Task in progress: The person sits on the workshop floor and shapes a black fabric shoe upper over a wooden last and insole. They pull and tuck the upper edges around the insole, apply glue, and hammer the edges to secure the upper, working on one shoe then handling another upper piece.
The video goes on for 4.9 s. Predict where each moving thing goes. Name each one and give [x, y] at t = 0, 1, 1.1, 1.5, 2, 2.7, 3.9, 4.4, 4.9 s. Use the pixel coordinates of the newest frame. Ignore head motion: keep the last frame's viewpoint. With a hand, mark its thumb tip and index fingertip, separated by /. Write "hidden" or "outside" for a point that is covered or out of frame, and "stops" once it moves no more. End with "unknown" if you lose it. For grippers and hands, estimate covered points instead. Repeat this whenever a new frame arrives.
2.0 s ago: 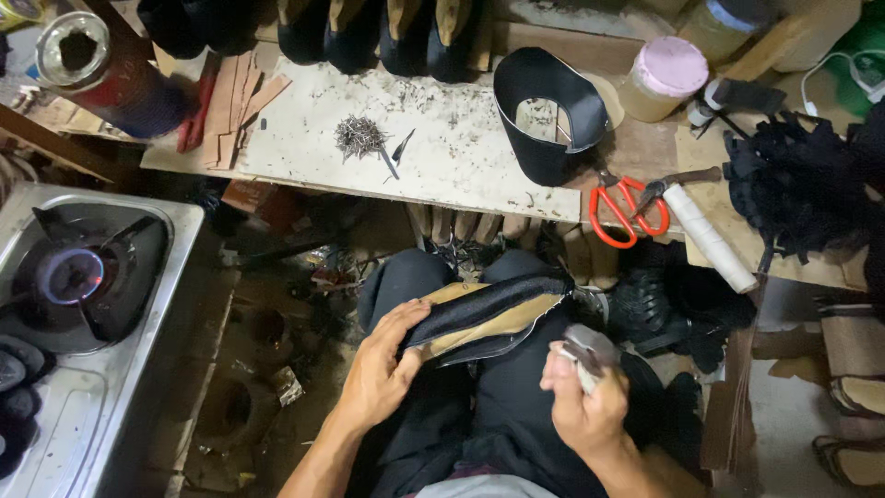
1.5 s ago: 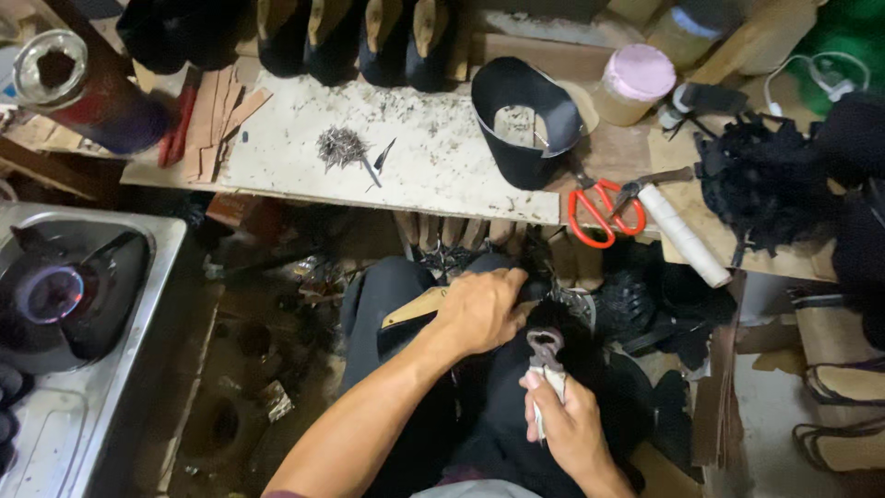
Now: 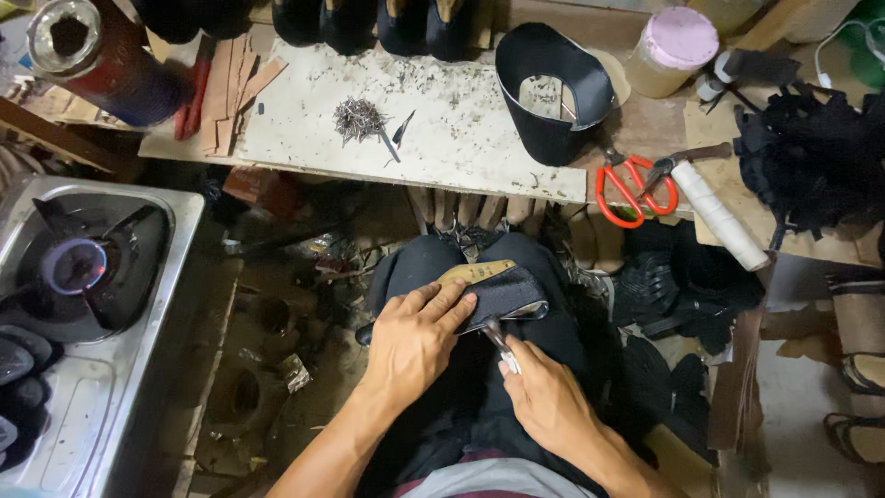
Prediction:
black shoe on wooden last: [467, 299] [466, 300] [469, 302] [473, 297] [466, 308] [469, 311] [472, 308] [477, 303] [493, 379]
metal pincers with white handles: [505, 351] [513, 354] [548, 367] [505, 335] [459, 385] [468, 372] [466, 365] [538, 377] [537, 393]
left hand: [450, 336]/[470, 297] [472, 319]/[481, 274] [465, 324]/[480, 274] [463, 322]/[476, 271] [411, 349]/[415, 312] [432, 348]/[441, 317] [433, 364]/[445, 300] [512, 310]/[532, 249] [475, 302]/[506, 295]
right hand: [507, 368]/[505, 344] [520, 371]/[520, 353] [521, 358]/[523, 347] [503, 356]/[516, 350] [465, 396]/[446, 386] [478, 387]/[487, 383] [471, 383]/[484, 377] [532, 394]/[525, 392] [543, 408]/[518, 402]

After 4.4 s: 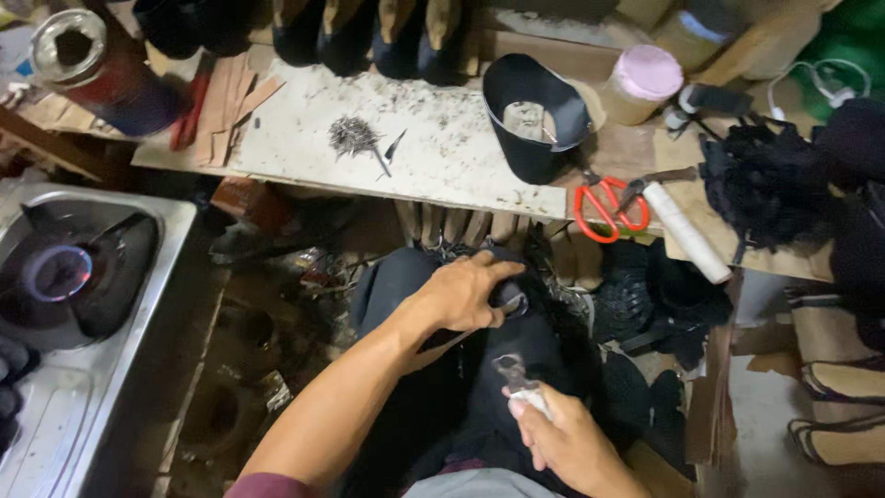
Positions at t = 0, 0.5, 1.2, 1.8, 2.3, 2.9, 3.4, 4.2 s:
black shoe on wooden last: [463, 315] [478, 387] [491, 402] [487, 400] [483, 397] [478, 392] [486, 391] [496, 388]
metal pincers with white handles: [521, 389] [521, 402] [537, 397] [551, 391] [507, 375] [562, 409] [510, 362] [537, 369]
left hand: [497, 322]/[515, 264] [462, 312]/[491, 305] [488, 322]/[510, 338] [476, 317]/[498, 333] [464, 308]/[488, 323] [456, 302]/[480, 317] [472, 329]/[489, 306] [508, 342]/[514, 293]
right hand: [516, 405]/[509, 404] [527, 416]/[503, 412] [537, 415]/[544, 412] [543, 405]/[537, 408] [503, 387]/[517, 392] [522, 401]/[526, 394] [509, 376]/[508, 383] [543, 384]/[535, 338]

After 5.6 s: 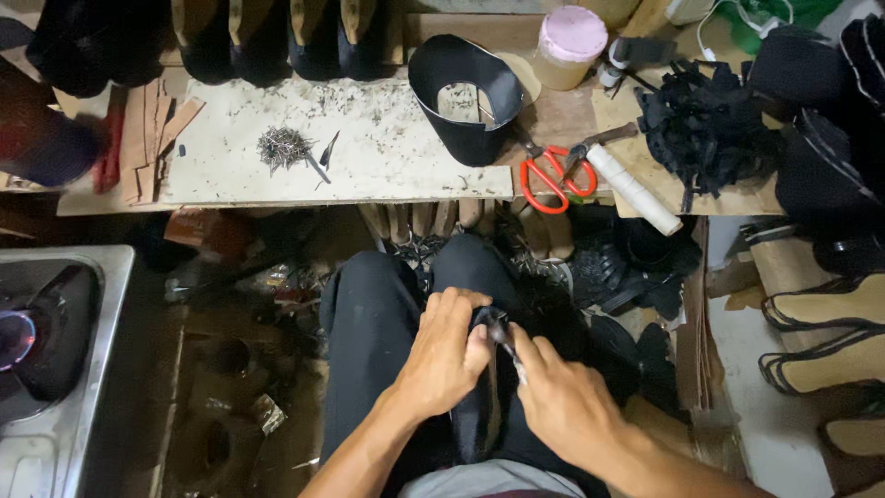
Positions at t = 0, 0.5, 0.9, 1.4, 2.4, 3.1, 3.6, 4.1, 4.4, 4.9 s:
black shoe on wooden last: [478, 385] [476, 391] [468, 395] [462, 388] [408, 312] [401, 326] [405, 335] [382, 341] [420, 300] [445, 309]
metal pincers with white handles: [513, 357] [505, 370] [491, 383] [474, 365] [440, 350] [407, 359] [411, 394] [434, 419] [463, 440] [401, 381]
left hand: [480, 334]/[483, 302] [472, 344]/[480, 309] [453, 352]/[466, 318] [441, 333]/[459, 308] [361, 322]/[374, 291] [384, 343]/[376, 306] [393, 360]/[390, 324] [322, 351]/[331, 326] [340, 329]/[348, 297] [405, 359]/[383, 298]
right hand: [519, 378]/[515, 328] [515, 390]/[515, 350] [500, 397]/[497, 361] [501, 382]/[511, 379] [456, 376]/[449, 387] [448, 379]/[427, 323] [436, 396]/[424, 353] [472, 433]/[445, 385] [505, 442]/[486, 403] [546, 326]/[537, 292]

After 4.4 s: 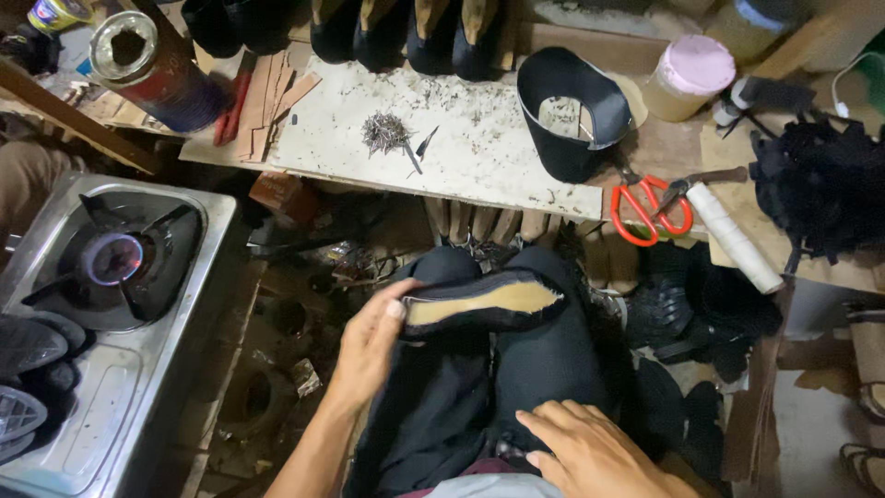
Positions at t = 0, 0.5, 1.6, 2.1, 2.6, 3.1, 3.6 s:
black shoe on wooden last: [481, 303] [504, 318] [502, 301] [503, 305] [502, 306] [501, 301] [502, 296]
metal pincers with white handles: [523, 451] [501, 380] stops
hammer with white wrapped handle: [725, 228] [725, 228] [705, 226] [525, 346] [535, 394] [491, 326] [541, 365]
left hand: [401, 314]/[412, 285] [456, 357]/[445, 293] [456, 341]/[453, 297] [460, 339]/[436, 283] [456, 339]/[434, 284] [454, 331]/[432, 279] [456, 326]/[435, 278]
right hand: [537, 464]/[523, 419] [606, 357]/[601, 320] [693, 245]/[715, 223] [506, 377]/[509, 331] [490, 385]/[496, 339] [478, 359]/[478, 340] [506, 369]/[502, 346]

